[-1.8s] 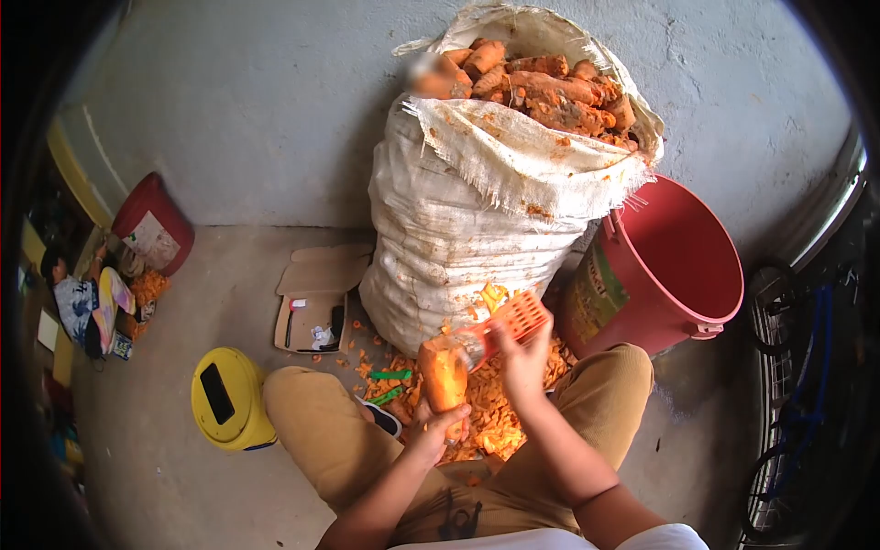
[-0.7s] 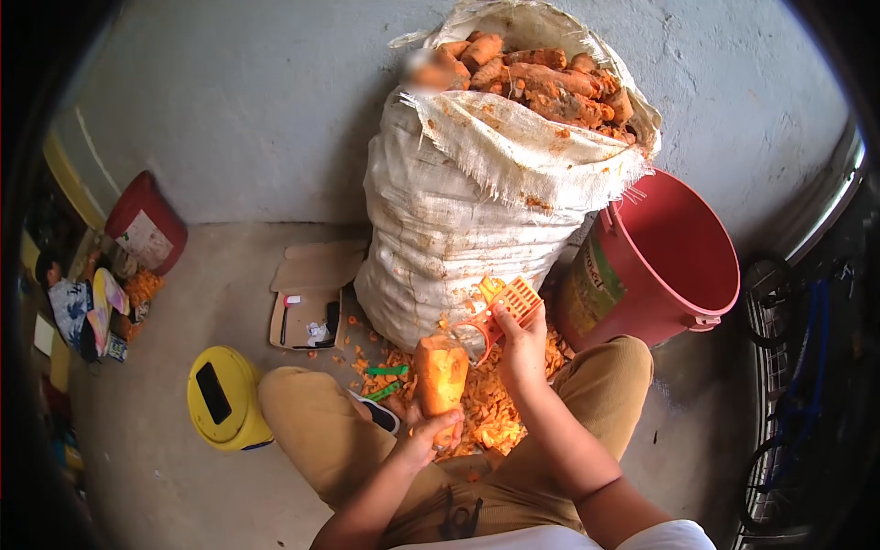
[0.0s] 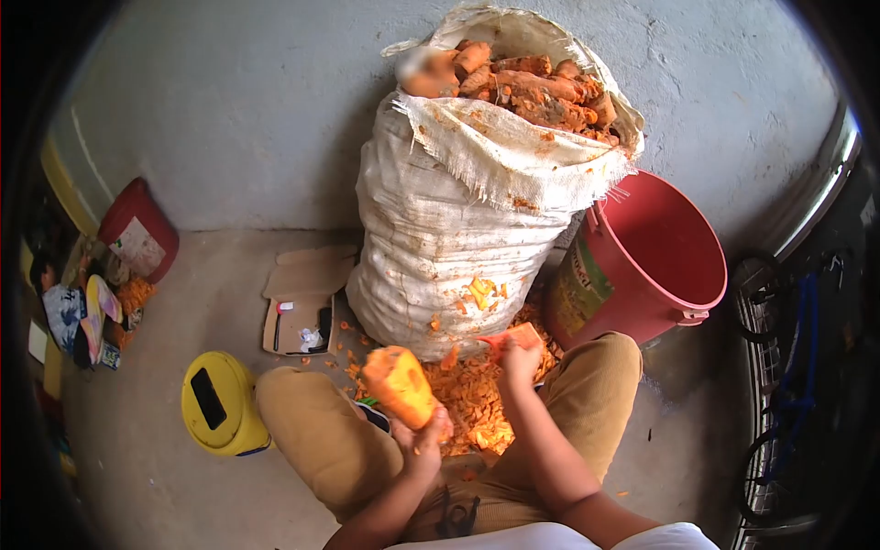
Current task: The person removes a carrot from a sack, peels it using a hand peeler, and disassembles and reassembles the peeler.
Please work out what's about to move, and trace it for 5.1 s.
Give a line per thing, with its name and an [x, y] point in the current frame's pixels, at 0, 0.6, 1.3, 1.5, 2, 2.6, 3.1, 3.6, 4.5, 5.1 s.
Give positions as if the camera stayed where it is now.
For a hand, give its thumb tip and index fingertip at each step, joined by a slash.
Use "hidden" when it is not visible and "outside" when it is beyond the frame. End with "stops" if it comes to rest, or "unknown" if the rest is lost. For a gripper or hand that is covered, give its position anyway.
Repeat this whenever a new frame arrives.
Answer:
large partly peeled carrot: [404, 390] [433, 390] [436, 396] [442, 396] [442, 399] [448, 395] [448, 390] [446, 392] [445, 403] [445, 405]
orange plastic hand peeler: [512, 338] [472, 337] [541, 295] [485, 329] [553, 287] [478, 337] [500, 320] [487, 342] [476, 341] [540, 291]
small metal peeler blade: hidden [456, 396] hidden hidden hidden [452, 388] [464, 365] [458, 384] [451, 385] hidden
left hand: [443, 411]/[414, 391] [432, 410]/[449, 397] [421, 415]/[446, 421] [427, 405]/[450, 411] [424, 420]/[450, 412] [440, 405]/[455, 407] [438, 402]/[455, 407] [440, 402]/[458, 394] [436, 406]/[453, 417] [427, 422]/[452, 419]
right hand: [506, 335]/[519, 333] [465, 336]/[472, 311] [535, 291]/[547, 281] [479, 326]/[490, 309] [555, 279]/[567, 275] [473, 337]/[487, 326] [491, 317]/[510, 301] [470, 353]/[492, 320] [463, 350]/[485, 314] [527, 298]/[543, 288]

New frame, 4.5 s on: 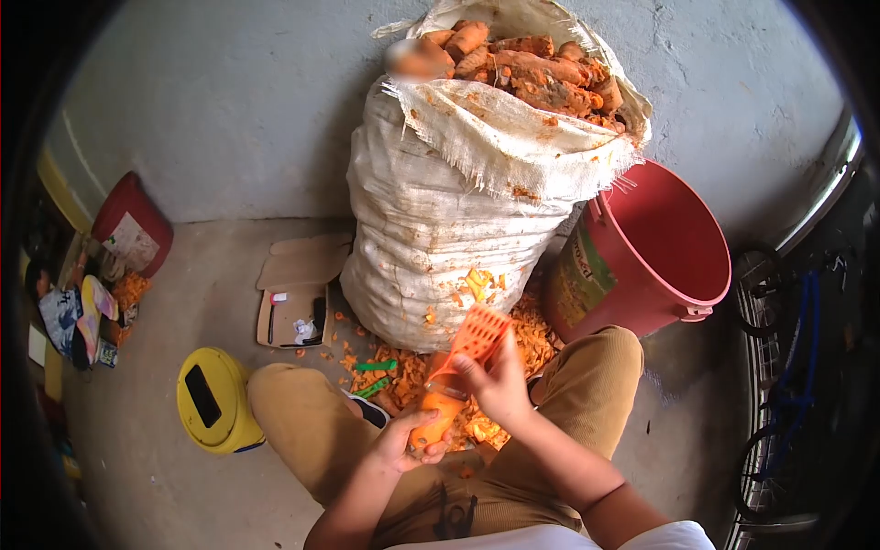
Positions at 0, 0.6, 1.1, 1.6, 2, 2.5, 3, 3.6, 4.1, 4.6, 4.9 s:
large partly peeled carrot: [440, 407] [439, 409] [444, 406] [441, 406] [443, 404] [442, 419] [452, 412] [457, 418] [441, 395] [434, 383] [428, 380]
orange plastic hand peeler: [472, 344] [540, 286] [479, 330] [501, 329] [505, 317] [471, 346] [540, 290] [534, 290] [534, 303] [533, 301] [531, 296]
small metal peeler blade: [445, 390] hidden hidden [468, 387] [460, 393] [450, 399] hidden hidden hidden hidden hidden
left hand: [430, 411]/[448, 421] [421, 428]/[447, 424] [431, 418]/[452, 423] [425, 422]/[453, 422] [428, 422]/[452, 430] [435, 422]/[456, 428] [435, 434]/[463, 426] [441, 446]/[467, 432] [434, 420]/[449, 406] [433, 403]/[441, 394] [426, 397]/[435, 393]
right hand: [458, 353]/[481, 314] [527, 294]/[544, 283] [469, 341]/[506, 303] [504, 325]/[505, 305] [506, 314]/[516, 302] [471, 340]/[480, 321] [538, 288]/[545, 277] [533, 289]/[540, 285] [537, 298]/[542, 278] [534, 296]/[538, 278] [531, 295]/[533, 280]

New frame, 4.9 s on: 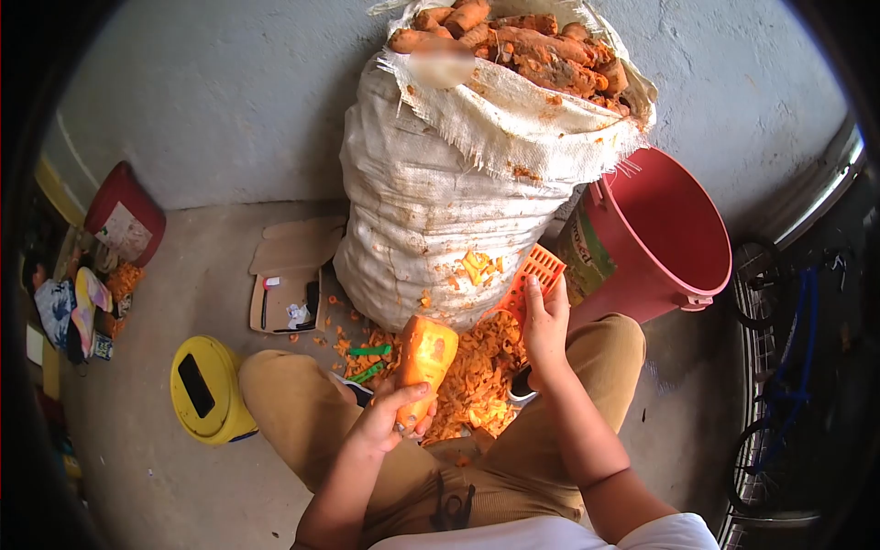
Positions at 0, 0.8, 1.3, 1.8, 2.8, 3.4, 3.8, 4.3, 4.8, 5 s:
large partly peeled carrot: [424, 368] [388, 350] [366, 324] [368, 313] [402, 305] [369, 299] stops
orange plastic hand peeler: [532, 280] [474, 400] [469, 419] [465, 407] [442, 336] [408, 318] [405, 312] stops
small metal peeler blade: hidden hidden hidden hidden hidden [436, 316] [431, 328] stops
left hand: [422, 386]/[431, 382] [387, 361]/[393, 360] [363, 334]/[371, 340] [362, 321]/[374, 324] [410, 342]/[417, 316] [377, 325]/[391, 299] [377, 319]/[385, 295] [389, 322]/[389, 299] stops
right hand: [532, 279]/[534, 264] [464, 394]/[465, 397] [465, 411]/[471, 414] [457, 406]/[466, 413] [425, 314]/[433, 316] [440, 316]/[437, 311] [439, 326]/[432, 316] [434, 334]/[428, 336] [437, 334]/[431, 330] [439, 334]/[435, 331]

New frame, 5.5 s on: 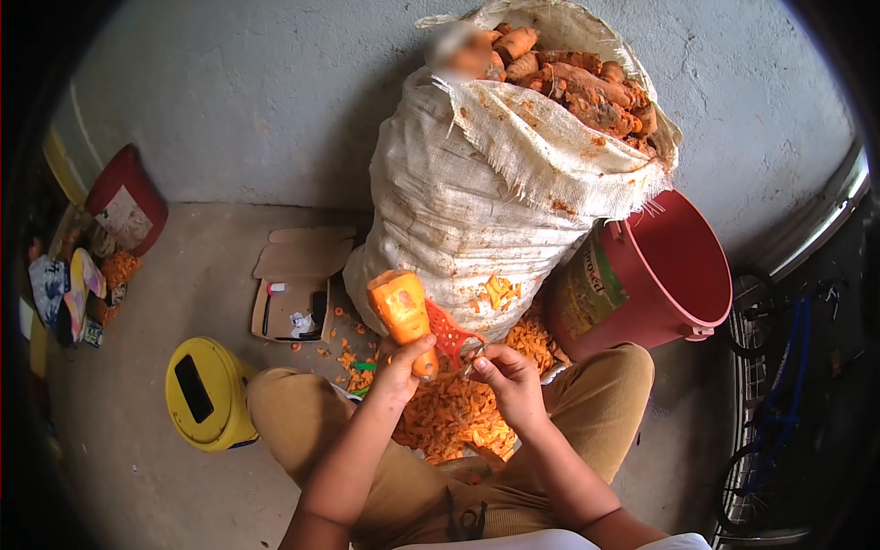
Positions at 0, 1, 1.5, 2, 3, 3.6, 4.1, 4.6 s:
large partly peeled carrot: [404, 319] [415, 327] [428, 332] [438, 332] [429, 327] [435, 328] [440, 330] [446, 336]
orange plastic hand peeler: [448, 334] [453, 340] [472, 366] [463, 379] [462, 363] [466, 359] [468, 361] [471, 365]
small metal peeler blade: [472, 362] [474, 345] [494, 357] [480, 367] [466, 357] [474, 359] stops
left hand: [430, 340]/[418, 323] [447, 349]/[438, 330] [451, 368]/[450, 334] [460, 359]/[455, 337] [458, 346]/[432, 327] [458, 346]/[434, 331] [461, 353]/[439, 336] [465, 356]/[444, 333]
right hand: [478, 362]/[473, 360] [476, 355]/[468, 355] [495, 356]/[491, 364] [479, 361]/[478, 375] [474, 343]/[466, 359] stops

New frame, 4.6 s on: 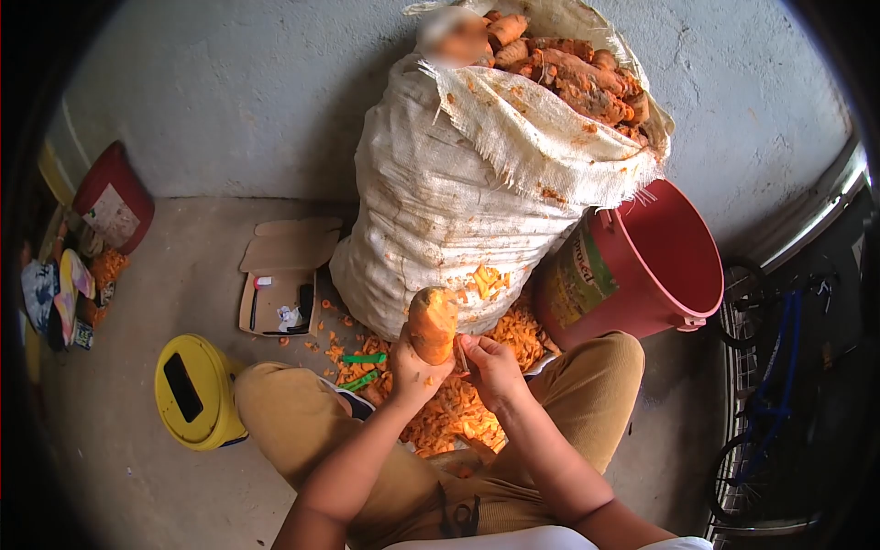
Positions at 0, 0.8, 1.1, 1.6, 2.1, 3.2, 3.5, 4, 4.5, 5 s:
large partly peeled carrot: [433, 327] [438, 341] [431, 342] [436, 343] [417, 329] [400, 321] [414, 323] [425, 326] [417, 325] [442, 337]
orange plastic hand peeler: [459, 357] [474, 360] [471, 360] [474, 361] [465, 357] [462, 366] [472, 362] [481, 357] [487, 334] [496, 329]
small metal peeler blade: [462, 355] hidden hidden hidden hidden hidden [445, 341] [448, 348] [439, 339] [463, 355]
left hand: [453, 348]/[431, 324] [476, 373]/[468, 351] [473, 376]/[457, 344] [476, 377]/[459, 343] [445, 355]/[440, 335] [428, 339]/[427, 329] [439, 348]/[435, 338] [451, 355]/[443, 335] [443, 351]/[439, 333] [450, 351]/[459, 344]
right hand: [464, 333]/[456, 344] [487, 325]/[481, 333] [491, 323]/[486, 331] [491, 320]/[488, 333] [475, 334]/[477, 333] [469, 360]/[462, 348] [479, 366]/[479, 353] [489, 355]/[492, 342] [514, 332]/[505, 325] [507, 318]/[506, 313]

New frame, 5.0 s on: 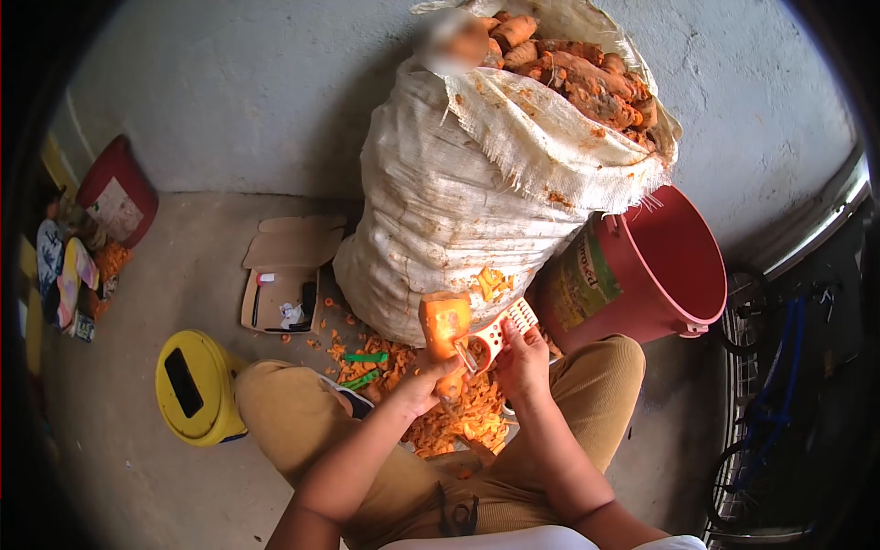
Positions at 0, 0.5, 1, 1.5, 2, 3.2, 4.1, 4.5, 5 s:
large partly peeled carrot: [445, 340] [459, 355] [463, 357] [461, 354] [467, 350] [480, 362] [485, 350] [482, 354] [491, 360]
orange plastic hand peeler: [499, 333] [496, 321] [494, 317] [495, 318] [536, 302] [564, 277] [530, 293] [523, 297] [537, 311]
small metal peeler blade: [466, 357] [465, 363] [466, 359] [469, 362] [501, 337] hidden [501, 329] [495, 335] [509, 342]
left hand: [453, 354]/[462, 346] [435, 332]/[476, 360] [442, 334]/[484, 366] [444, 334]/[477, 365] [479, 385]/[475, 367] [471, 398]/[460, 369] [481, 381]/[468, 351] [480, 384]/[463, 349] [483, 392]/[470, 354]
right hand: [511, 322]/[510, 317] [505, 312]/[521, 294] [506, 302]/[525, 283] [504, 306]/[518, 288] [536, 297]/[540, 292] [564, 268]/[575, 269] [537, 274]/[540, 276] [527, 281]/[532, 279] [545, 294]/[547, 292]

